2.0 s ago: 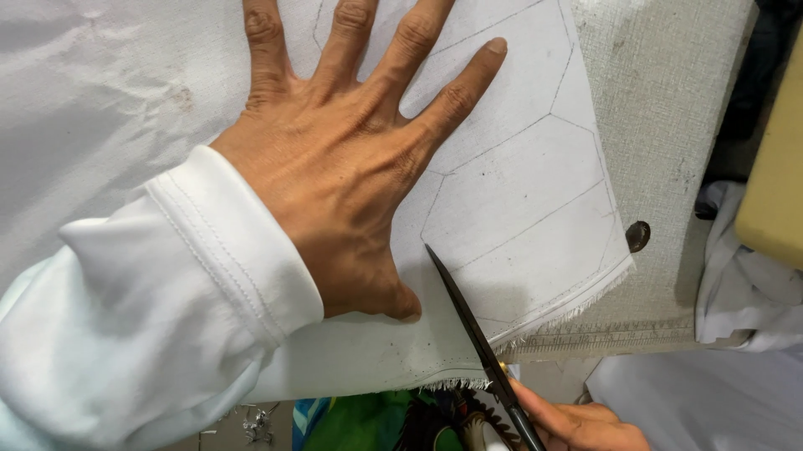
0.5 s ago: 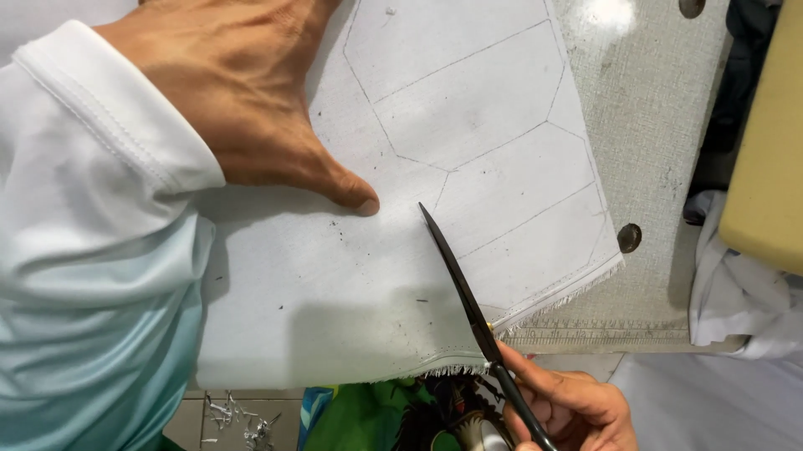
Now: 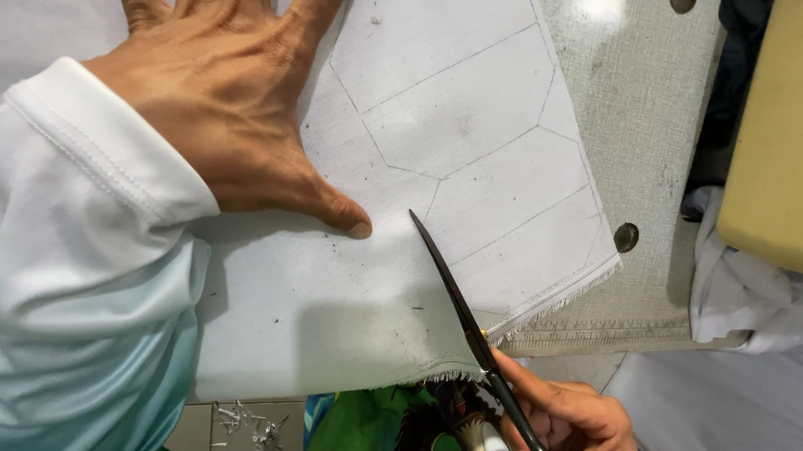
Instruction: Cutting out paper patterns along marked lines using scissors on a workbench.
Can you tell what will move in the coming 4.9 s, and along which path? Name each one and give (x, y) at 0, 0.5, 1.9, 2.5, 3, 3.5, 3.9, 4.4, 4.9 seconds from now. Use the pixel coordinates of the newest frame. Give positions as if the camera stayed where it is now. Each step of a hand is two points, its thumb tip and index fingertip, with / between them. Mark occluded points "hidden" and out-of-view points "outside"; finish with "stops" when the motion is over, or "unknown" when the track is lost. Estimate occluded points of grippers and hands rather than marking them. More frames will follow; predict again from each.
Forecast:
black tailor scissors: (479, 348) (469, 346) (493, 375) (501, 378) stops
white sheet with drawn patterns: hidden (236, 107) (277, 136) (289, 159) (293, 161) (296, 164) (296, 164) (293, 172) (293, 170)
right hand: outside/(506, 349) outside/(487, 350) outside/(514, 384) outside/(520, 382) (551, 448)/(523, 385) outside/(525, 385) outside/(517, 382) outside/(521, 388) outside/(522, 398)

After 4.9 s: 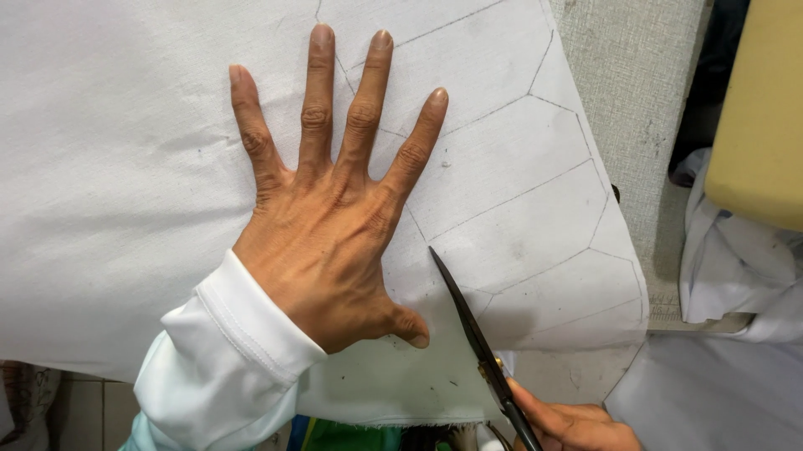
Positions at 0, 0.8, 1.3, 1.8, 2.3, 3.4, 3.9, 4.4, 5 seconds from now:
black tailor scissors: (489, 367) (489, 361) (492, 361) (491, 356) (489, 355) (490, 356) (486, 355) (480, 351) (477, 351)
left hand: (437, 349)/(451, 87) (452, 271)/(401, 72) (418, 260)/(372, 135) (421, 265)/(383, 133) (415, 270)/(386, 124) (422, 286)/(387, 142) (426, 292)/(388, 148) (431, 297)/(361, 134) (432, 301)/(369, 144)
right hand: outside/(510, 384) outside/(515, 378) (540, 440)/(520, 378) (533, 444)/(512, 367) (517, 441)/(509, 370) (531, 441)/(518, 370) (515, 444)/(507, 370) (527, 448)/(507, 367) outside/(499, 375)

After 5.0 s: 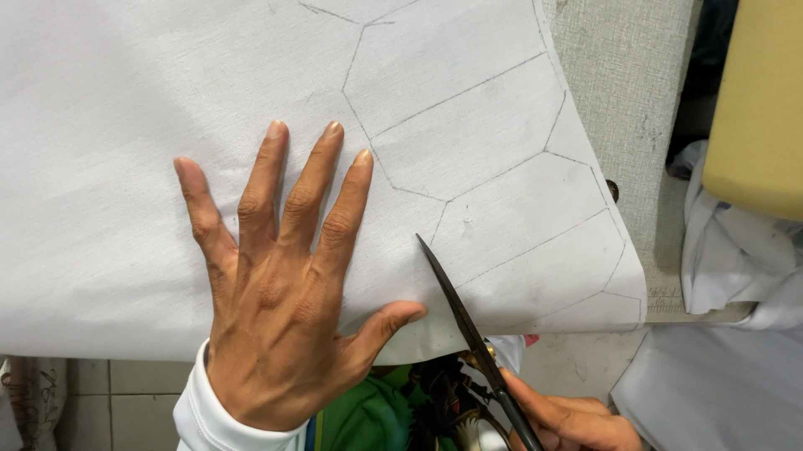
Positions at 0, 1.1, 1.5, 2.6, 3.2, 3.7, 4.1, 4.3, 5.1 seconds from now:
black tailor scissors: (483, 351) (468, 353) (467, 342) (463, 329) (456, 318) (453, 313) (451, 305) (450, 304) (445, 291)
left hand: (438, 311)/(366, 157) (443, 312)/(381, 233) (444, 316)/(381, 233) (443, 320)/(381, 234) (443, 326)/(380, 235) stops
right hand: outside/(506, 373) outside/(493, 375) (523, 447)/(497, 362) (513, 446)/(496, 344) (482, 439)/(484, 333) (475, 440)/(478, 326) (482, 417)/(473, 318) (515, 412)/(475, 320) (465, 408)/(468, 306)

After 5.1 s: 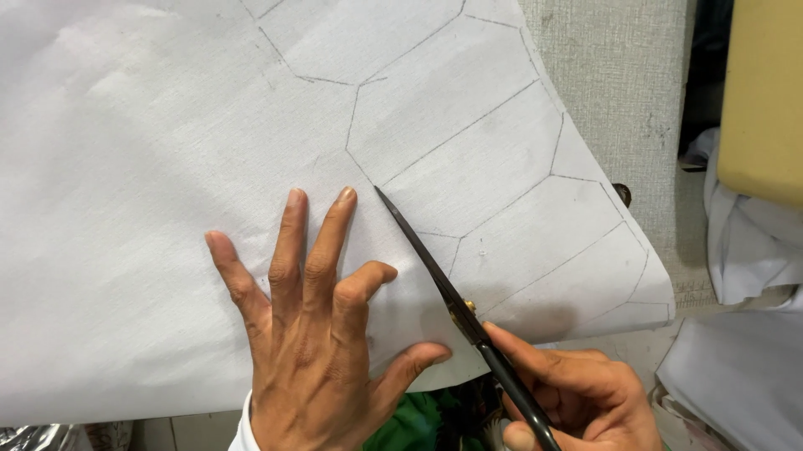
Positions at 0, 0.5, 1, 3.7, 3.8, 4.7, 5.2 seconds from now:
black tailor scissors: (462, 312) (454, 300) (448, 283) (502, 304) (505, 309) (502, 329) (501, 316)
white sheet with drawn patterns: (251, 184) (247, 184) (246, 184) (298, 238) (298, 238) (298, 238) (262, 201)
right hand: (494, 426)/(486, 325) (495, 421)/(477, 314) (486, 403)/(469, 298) (557, 385)/(524, 314) (569, 387)/(525, 318) (545, 430)/(526, 340) (540, 423)/(524, 333)

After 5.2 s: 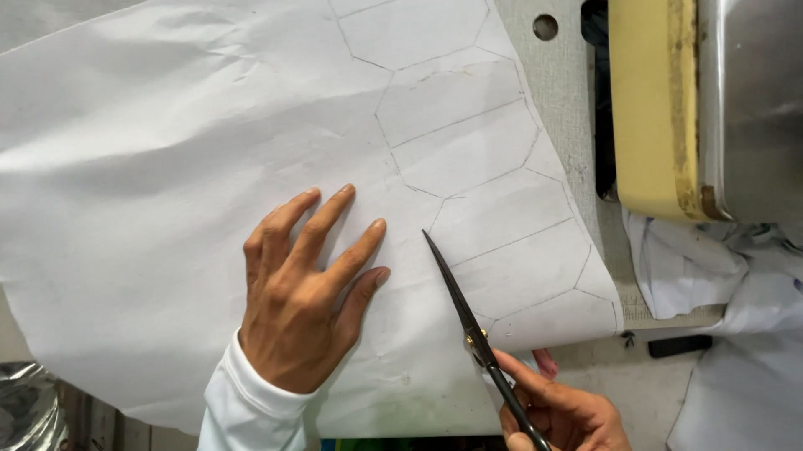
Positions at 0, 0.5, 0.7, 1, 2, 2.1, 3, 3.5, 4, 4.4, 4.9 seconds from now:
black tailor scissors: (477, 338) (474, 346) (478, 350) (468, 355) (461, 343) (460, 346) (457, 338) (456, 335) (457, 329) stops
left hand: (381, 264)/(380, 232) (380, 263)/(386, 232) (377, 263)/(396, 234) (374, 266)/(398, 237) (368, 266)/(402, 238) stops
right hand: (507, 438)/(498, 356) (526, 446)/(491, 363) (539, 447)/(500, 366) outside/(493, 373) outside/(484, 359) outside/(483, 359) (475, 450)/(477, 356) (480, 443)/(476, 353) (487, 438)/(476, 351) (471, 435)/(473, 341) (472, 434)/(475, 343)

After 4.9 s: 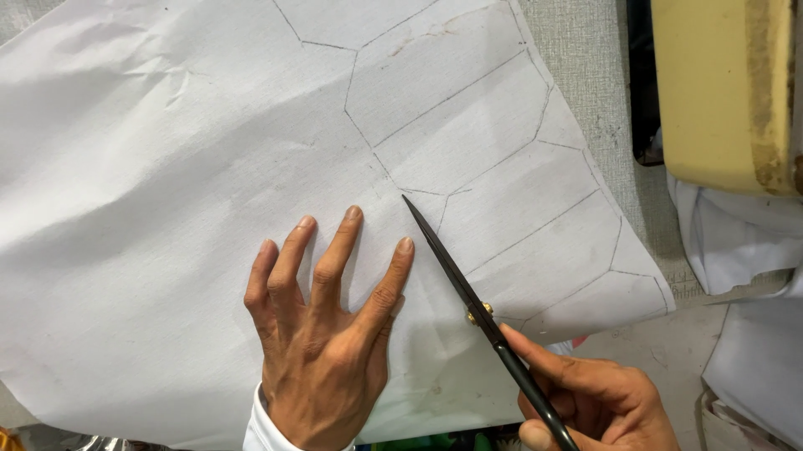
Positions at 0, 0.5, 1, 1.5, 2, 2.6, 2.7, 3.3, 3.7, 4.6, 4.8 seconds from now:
black tailor scissors: (481, 313) (473, 305) (472, 297) (469, 297) (464, 288) (462, 283) (466, 285) (474, 285) (473, 300) (469, 296) (468, 294)
white sheet with drawn patterns: (274, 238) (272, 240) (271, 240) (272, 240) (270, 241) (265, 256) (265, 254) (266, 248) (262, 235) stops
left hand: (384, 280)/(411, 244) (386, 281)/(411, 245) (385, 283)/(410, 245) (385, 282)/(411, 244) (384, 283)/(409, 245) (396, 303)/(345, 224) (389, 299)/(345, 229) (377, 250)/(309, 146) (369, 255)/(299, 152) stops
right hand: (514, 428)/(505, 331) (504, 422)/(499, 324) (506, 408)/(497, 313) (503, 413)/(495, 313) (499, 397)/(488, 304) (507, 386)/(486, 294) (511, 387)/(489, 295) (523, 381)/(503, 298) (523, 418)/(502, 324) (518, 416)/(501, 317) (511, 413)/(495, 314)

